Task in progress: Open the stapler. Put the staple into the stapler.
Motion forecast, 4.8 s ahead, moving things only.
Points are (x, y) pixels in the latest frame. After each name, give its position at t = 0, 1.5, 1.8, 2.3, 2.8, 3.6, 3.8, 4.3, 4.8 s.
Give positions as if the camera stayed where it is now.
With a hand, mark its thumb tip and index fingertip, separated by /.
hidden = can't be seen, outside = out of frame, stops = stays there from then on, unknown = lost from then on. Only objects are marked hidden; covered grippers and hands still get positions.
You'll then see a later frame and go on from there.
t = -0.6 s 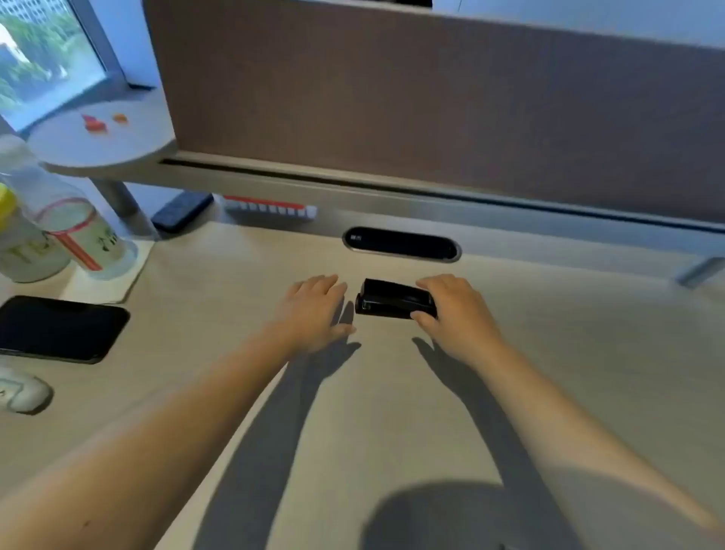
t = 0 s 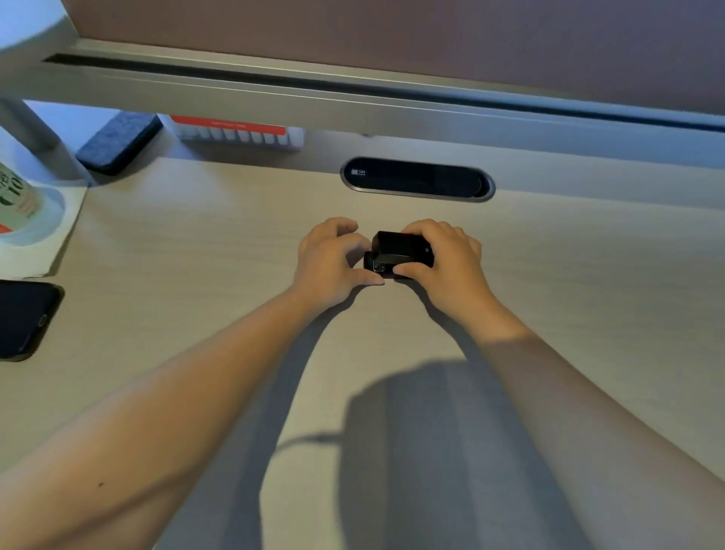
black stapler: (401, 254) (467, 432) (469, 440) (472, 499) outside outside outside outside outside
silver strip of staples: hidden (573, 511) (562, 515) (508, 545) outside outside outside outside hidden
left hand: (382, 274)/(371, 250) (397, 434)/(385, 398) (398, 447)/(388, 407) (406, 502)/(395, 454) outside/(404, 498) outside/(404, 500) outside/(404, 500) outside/(402, 494) (372, 540)/(361, 479)
right hand: (394, 256)/(399, 233) (590, 441)/(587, 413) outside/(561, 516) outside/(507, 544) outside/(446, 529) outside/(443, 527) outside/(449, 528) outside/(442, 537) outside/(558, 546)

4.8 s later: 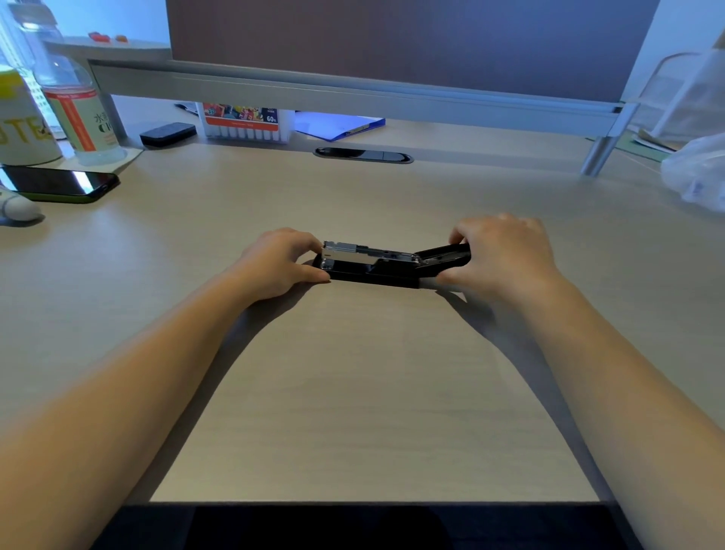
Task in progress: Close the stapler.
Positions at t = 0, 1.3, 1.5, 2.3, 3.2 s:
black stapler: (381, 264) (368, 250) (371, 252) (377, 256) (369, 179)
left hand: (331, 273)/(324, 249) (343, 273)/(337, 254) (343, 270)/(332, 222) (344, 273)/(345, 209) (340, 190)/(341, 151)
right hand: (432, 265)/(451, 244) (365, 248)/(351, 209) (372, 252)/(375, 206) (402, 277)/(413, 235) (388, 192)/(398, 175)

